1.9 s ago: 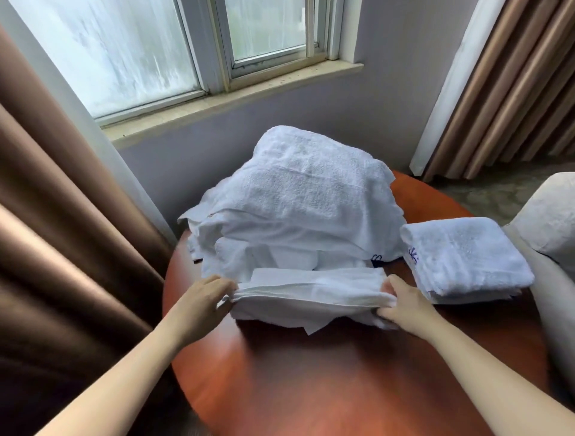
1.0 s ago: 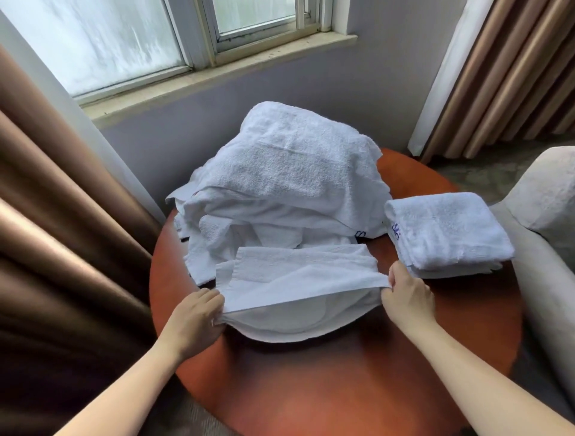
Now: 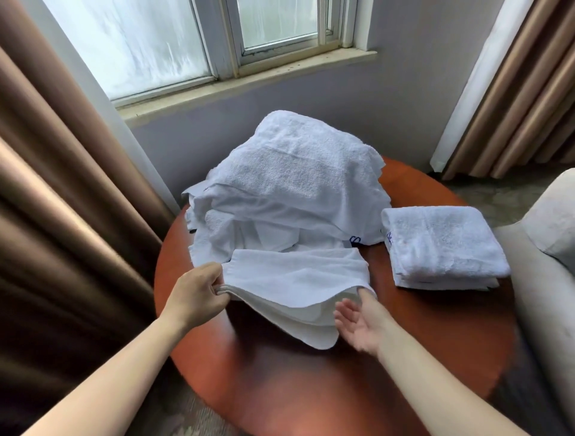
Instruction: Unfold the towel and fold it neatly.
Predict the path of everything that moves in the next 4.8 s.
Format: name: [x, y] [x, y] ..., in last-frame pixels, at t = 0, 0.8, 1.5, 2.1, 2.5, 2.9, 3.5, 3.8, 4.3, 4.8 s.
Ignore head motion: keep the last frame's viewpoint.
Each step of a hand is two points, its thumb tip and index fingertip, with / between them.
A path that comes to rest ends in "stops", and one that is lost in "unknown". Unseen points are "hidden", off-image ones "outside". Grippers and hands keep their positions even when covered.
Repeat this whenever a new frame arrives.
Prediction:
white hand towel with red flower logo: [298, 288] [299, 283] [290, 288] [291, 294] [296, 287] [275, 265] [246, 232] [245, 232] [254, 234] [258, 251]
left hand: [222, 292]/[210, 289] [222, 287]/[216, 284] [207, 285]/[199, 280] [204, 280]/[195, 275] [210, 269]/[203, 267] [189, 224]/[175, 222] [142, 181]/[144, 181] [140, 184]/[142, 184] [147, 193]/[146, 191] [158, 219]/[155, 215]
right hand: [353, 286]/[340, 302] [377, 300]/[379, 302] [371, 288]/[374, 292] [382, 297]/[379, 290] [397, 289]/[394, 281] [401, 242]/[388, 242] [385, 197]/[373, 216] [379, 239]/[391, 249] [377, 204]/[381, 182] [372, 212]/[379, 210]

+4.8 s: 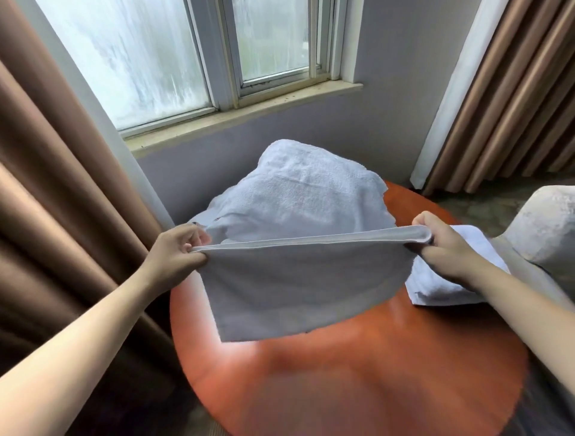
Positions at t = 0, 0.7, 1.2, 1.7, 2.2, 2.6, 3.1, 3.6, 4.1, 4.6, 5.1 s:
white hand towel with red flower logo: [304, 283] [366, 307] [372, 313] [331, 271] [328, 266] [302, 257] [309, 270] [310, 249] [311, 268] [316, 240] [314, 256]
left hand: [202, 257]/[196, 253] [330, 262]/[324, 199] [356, 238]/[355, 231] [308, 202]/[301, 209] [290, 191]/[293, 197] [294, 183]/[299, 183] [273, 187]/[282, 183] [258, 187]/[266, 185] [262, 187]/[265, 191] [263, 181]/[262, 186] [265, 178]/[267, 184]
right hand: [403, 239]/[413, 237] [343, 234]/[346, 224] [354, 232]/[369, 216] [377, 282]/[377, 266] [382, 220]/[387, 202] [372, 231]/[376, 220] [355, 217]/[337, 218] [381, 186]/[351, 182] [371, 187]/[365, 198] [370, 173]/[356, 194] [377, 193]/[374, 182]

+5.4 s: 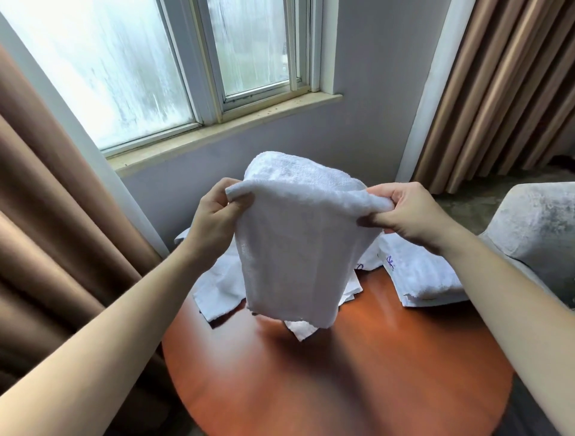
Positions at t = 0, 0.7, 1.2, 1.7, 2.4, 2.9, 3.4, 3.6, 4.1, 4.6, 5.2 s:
white hand towel with red flower logo: [301, 252] [305, 271] [306, 266] [298, 275] [291, 315] [302, 274] [339, 398] [337, 391] [313, 327] [309, 318] [308, 323]
left hand: [252, 194]/[254, 196] [248, 207]/[246, 209] [246, 196]/[240, 199] [256, 233]/[268, 215] [256, 270]/[235, 257] [263, 250]/[261, 235] [268, 288]/[283, 277] [286, 295]/[280, 295] [273, 279]/[272, 273] [272, 315]/[271, 302] [292, 377]/[284, 381]
right hand: [357, 225]/[351, 201] [358, 217]/[355, 209] [357, 195]/[363, 197] [360, 228]/[354, 236] [340, 289]/[351, 273] [356, 243]/[364, 234] [389, 290]/[383, 258] [371, 290]/[371, 276] [360, 272]/[347, 264] [333, 319]/[337, 311] [343, 406]/[332, 377]

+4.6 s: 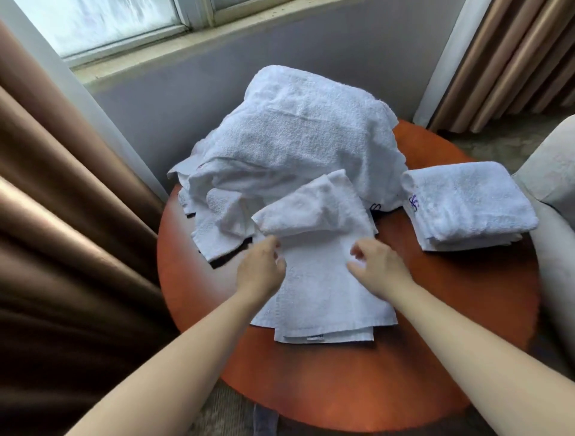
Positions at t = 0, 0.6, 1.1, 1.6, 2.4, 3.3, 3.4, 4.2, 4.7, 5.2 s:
white hand towel with red flower logo: [320, 261] [318, 265] [319, 260] [318, 257] [322, 267] [317, 267] [317, 268] [322, 232] [297, 239] [341, 149]
left hand: [279, 257]/[277, 243] [301, 319]/[292, 322] [299, 273]/[310, 273] [292, 288]/[291, 282] [302, 309]/[277, 306] [269, 318]/[285, 310] [273, 335]/[288, 326] [307, 263]/[309, 256] [303, 189]/[318, 192] [212, 80]/outside
right hand: [348, 262]/[352, 254] [352, 347]/[342, 319] [362, 300]/[363, 303] [386, 313]/[380, 295] [388, 310]/[385, 310] [371, 322]/[384, 320] [382, 328]/[394, 324] [365, 237]/[358, 245] [344, 194]/[350, 137] outside

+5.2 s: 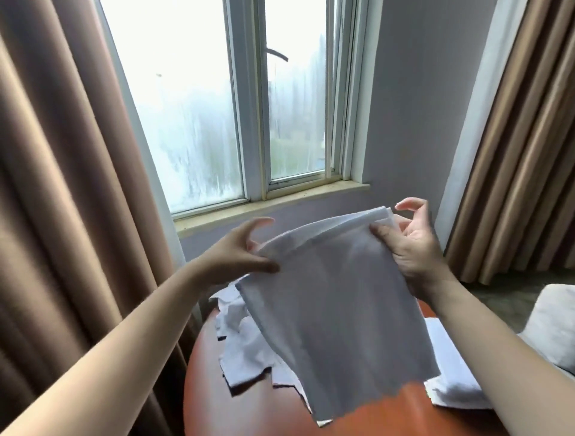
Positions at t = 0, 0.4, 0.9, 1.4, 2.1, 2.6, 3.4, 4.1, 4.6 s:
white hand towel with red flower logo: [340, 310] [335, 285] [362, 318] [360, 335] [320, 349] [323, 358] [339, 336] [327, 394] [322, 377]
left hand: [278, 269]/[279, 230] [290, 234]/[283, 215] [323, 288]/[319, 281] [340, 296]/[348, 296] [320, 254]/[321, 264] [304, 259]/[321, 270] [302, 274]/[308, 275] [327, 301]/[339, 301] [346, 333]/[340, 271]
right hand: [372, 221]/[393, 209] [395, 207]/[401, 206] [376, 224]/[379, 223] [383, 240]/[387, 239] [317, 336]/[316, 280] [353, 271]/[340, 284] [379, 273]/[370, 281] [322, 282]/[319, 264] [350, 276]/[330, 274]

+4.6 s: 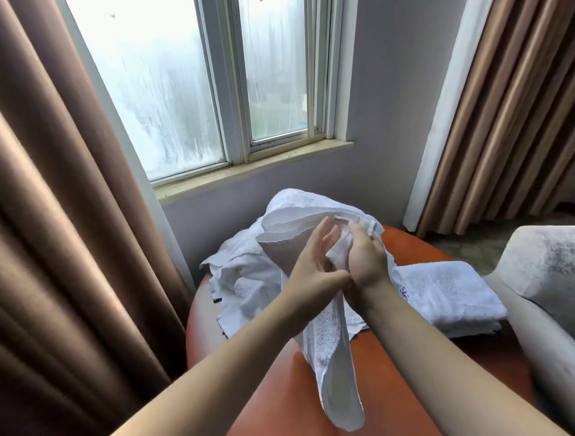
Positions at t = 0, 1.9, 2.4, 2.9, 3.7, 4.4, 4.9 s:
white hand towel with red flower logo: [325, 319] [319, 331] [337, 334] [325, 339] [298, 326] [308, 281] [319, 295]
right hand: [347, 223]/[327, 223] [339, 230]/[318, 238] [337, 238]/[323, 248] [336, 232]/[316, 207] [357, 294]/[329, 262] [354, 255]/[361, 246] [372, 276]/[363, 255]

